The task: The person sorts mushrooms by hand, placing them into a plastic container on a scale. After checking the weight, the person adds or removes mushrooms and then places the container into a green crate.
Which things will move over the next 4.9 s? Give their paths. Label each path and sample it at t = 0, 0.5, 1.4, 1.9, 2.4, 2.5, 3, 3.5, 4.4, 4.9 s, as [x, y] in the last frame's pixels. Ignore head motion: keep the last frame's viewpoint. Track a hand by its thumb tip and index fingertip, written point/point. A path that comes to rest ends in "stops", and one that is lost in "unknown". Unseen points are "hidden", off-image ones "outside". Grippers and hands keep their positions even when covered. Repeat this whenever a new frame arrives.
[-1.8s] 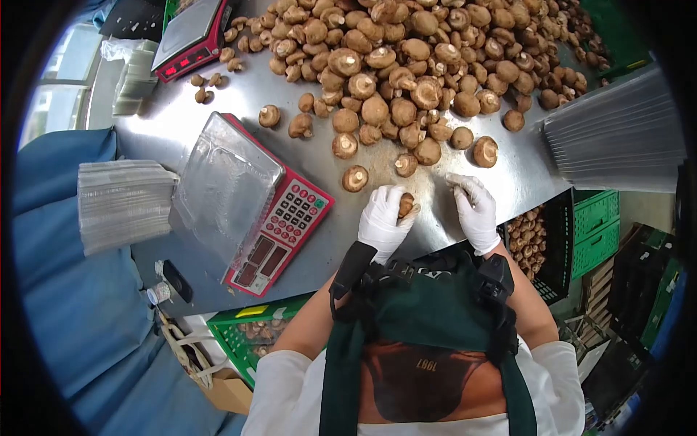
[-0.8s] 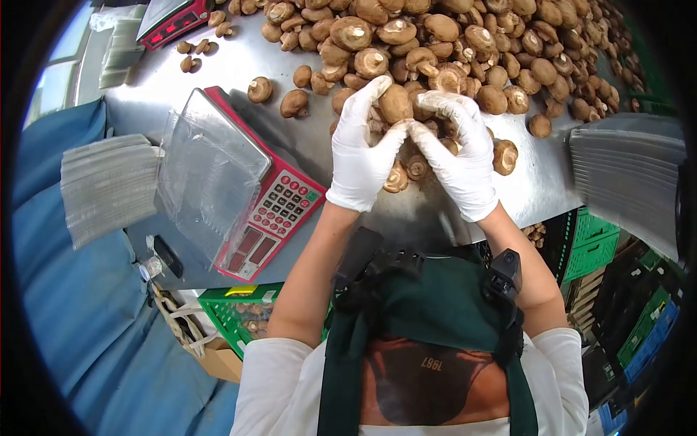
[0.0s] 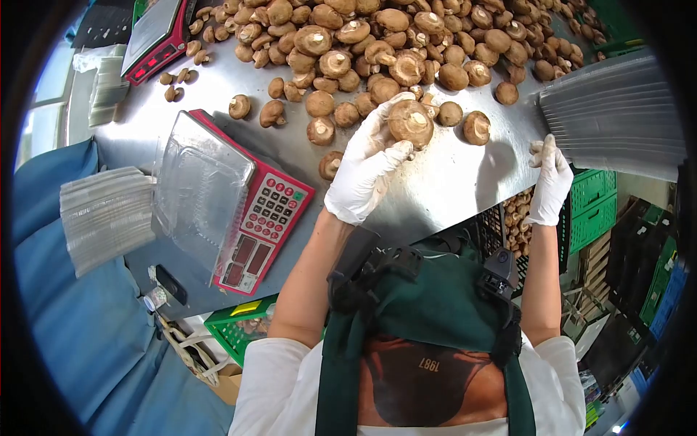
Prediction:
brown mushroom: [409, 124] [424, 123] hidden hidden hidden hidden hidden hidden hidden hidden
left hand: [411, 146]/[403, 98] [428, 150]/[414, 95] [391, 145]/[364, 101] [434, 150]/[425, 93] [423, 164]/[419, 118] [418, 168]/[411, 118] [415, 158]/[404, 103] [422, 177]/[410, 123] [402, 199]/[400, 169] [383, 197]/[382, 175]
right hand: [539, 136]/[529, 139] [445, 131]/[448, 122] [532, 227]/[538, 227] [537, 198]/[538, 203] [424, 140]/[431, 96] [412, 143]/[418, 100] [411, 139]/[414, 96] [410, 145]/[414, 105] [414, 197]/[418, 166] [401, 196]/[400, 154]

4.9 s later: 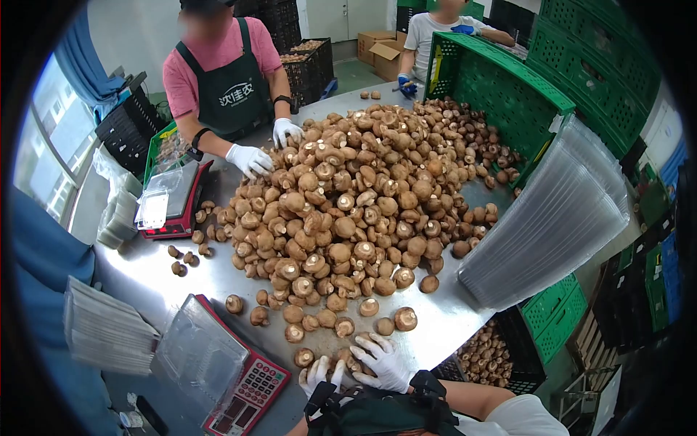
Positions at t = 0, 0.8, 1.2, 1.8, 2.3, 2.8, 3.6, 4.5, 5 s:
bunch of brown mushrooms: hidden [353, 350] [353, 350] [358, 348] [361, 350] [363, 347] [354, 352] [213, 357] [205, 374]
brown mushroom: hidden [368, 358] [368, 358] [367, 361] [367, 363] [370, 361] [360, 365] [211, 379] [195, 389]
left hand: [342, 375]/[340, 361] [366, 382]/[331, 355] [363, 373]/[317, 337] [373, 373]/[341, 329] [368, 372]/[347, 334] [364, 366]/[343, 330] [359, 374]/[343, 334] [231, 377]/[192, 348] [210, 386]/[183, 361]
right hand: [354, 374]/[350, 347] [398, 347]/[400, 325] [385, 333]/[388, 312] [369, 344]/[372, 318] [368, 359]/[359, 324] [373, 335]/[369, 320] [362, 344]/[355, 333] [203, 347]/[200, 333] [190, 363]/[184, 352]

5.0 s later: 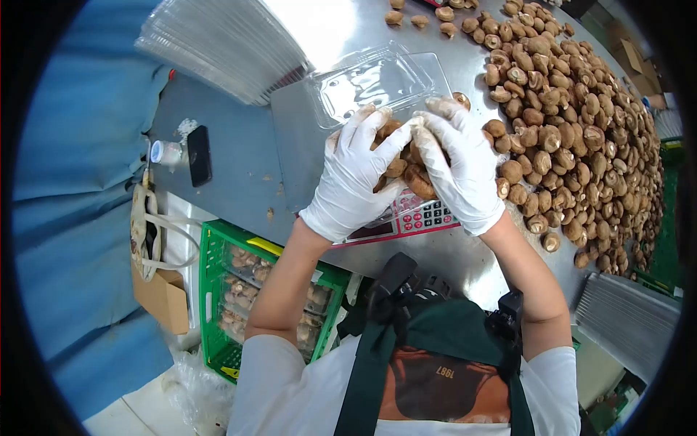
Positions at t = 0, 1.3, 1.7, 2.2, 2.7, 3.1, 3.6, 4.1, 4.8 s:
brown mushroom: [420, 183] [561, 279] hidden hidden hidden hidden hidden hidden hidden
pair of brown mushrooms: hidden [529, 217] [529, 217] [534, 227] [521, 228] [462, 180] [414, 131] [408, 141] [408, 141]
brown mushroom: hidden [551, 241] [551, 241] [559, 246] [562, 237] [525, 188] [450, 143] [447, 151] [447, 151]
left hand: [399, 180]/[412, 124] [519, 220]/[540, 186] [526, 218]/[551, 208] [535, 240]/[553, 216] [534, 199]/[542, 207] [477, 193]/[474, 162] [424, 174]/[399, 92] [379, 204]/[375, 167] [371, 201]/[382, 147]
right hand: [423, 136]/[423, 115] [552, 286]/[565, 270] [560, 327]/[571, 322] [561, 247]/[564, 234] [581, 232]/[564, 212] [528, 198]/[520, 160] [445, 167]/[447, 105] [447, 166]/[447, 117] [434, 166]/[428, 108]

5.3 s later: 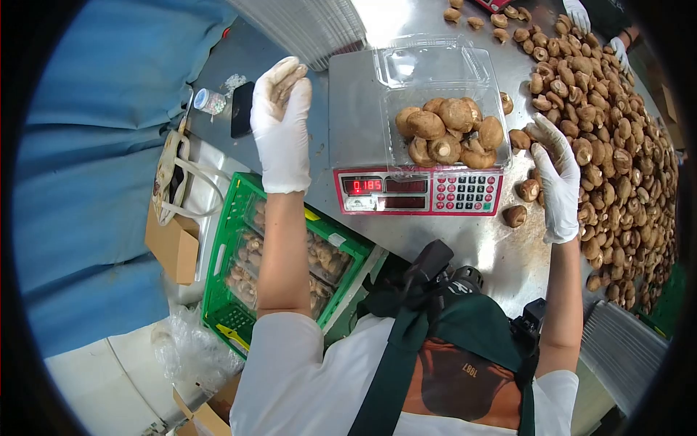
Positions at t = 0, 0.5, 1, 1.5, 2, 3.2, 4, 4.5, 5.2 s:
clear plastic clamshell container: [438, 109] [438, 109] [438, 109] [443, 106] [449, 126] [451, 111] [453, 103] stops
brown mushroom: hidden hidden hidden hidden hidden [472, 103] [472, 103] [472, 109] [567, 231]
left hand: [302, 81]/[293, 61] [428, 143]/[432, 107] [414, 163]/[424, 126] [377, 49]/[378, 45] [404, 164]/[395, 142] [420, 144]/[456, 110] [412, 38]/[446, 9] [459, 116]/[491, 97] [550, 224]/[554, 198]
right hand: [535, 145]/[536, 119] [521, 156]/[520, 131] [497, 150]/[502, 122] [501, 141]/[506, 110] [510, 159]/[509, 151] [479, 159]/[512, 110] [482, 151]/[514, 112] [494, 160]/[514, 124] [560, 238]/[575, 209]

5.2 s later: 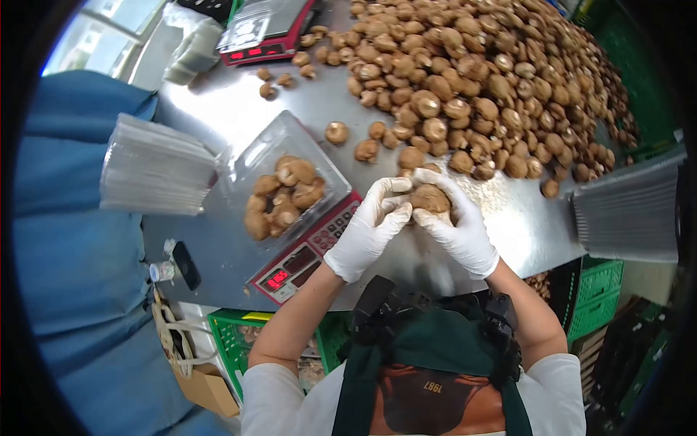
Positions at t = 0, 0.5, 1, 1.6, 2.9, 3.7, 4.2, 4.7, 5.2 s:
brown mushroom: hidden [411, 155] [415, 174] [252, 209] hidden hidden hidden hidden hidden
brown mushroom: hidden hidden hidden hidden [393, 165] [252, 197] [252, 197] [252, 197] [251, 205]
left hand: [405, 212]/[401, 183] [422, 172]/[421, 147] [399, 175]/[414, 159] [270, 222]/[245, 191] [398, 258]/[407, 242] [193, 180]/[204, 171] [253, 250]/[246, 233] [179, 260]/[173, 252] [241, 192]/[236, 197]
right hand: [418, 218]/[420, 177] [562, 284]/[573, 273] [464, 223]/[459, 202] [396, 206]/[395, 189] [404, 166]/[395, 159] [314, 152]/[297, 139] [330, 187]/[324, 176] [379, 152]/[373, 144] [332, 175]/[331, 165]

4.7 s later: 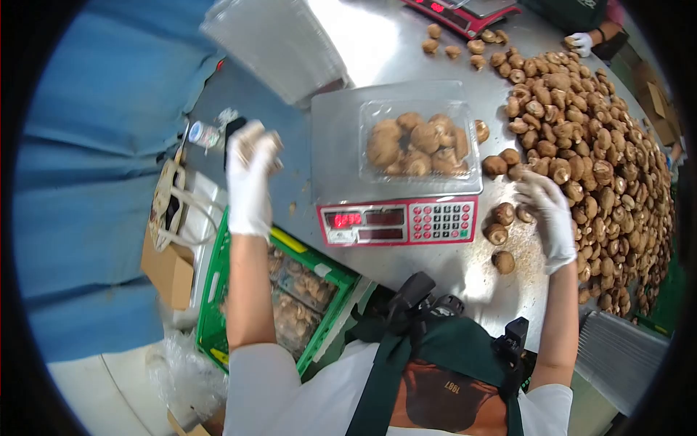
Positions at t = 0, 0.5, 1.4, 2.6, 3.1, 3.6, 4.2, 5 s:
clear plastic clamshell container: [417, 142] [418, 142] [233, 344] hidden hidden hidden hidden hidden
bunch of brown mushrooms: [416, 146] [416, 149] [232, 343] hidden hidden hidden hidden hidden
left hand: [276, 138]/[267, 125] [390, 120]/[372, 119] [224, 361]/[224, 357] unknown
right hand: [531, 185]/[523, 173] [491, 174]/[485, 161] outside unknown

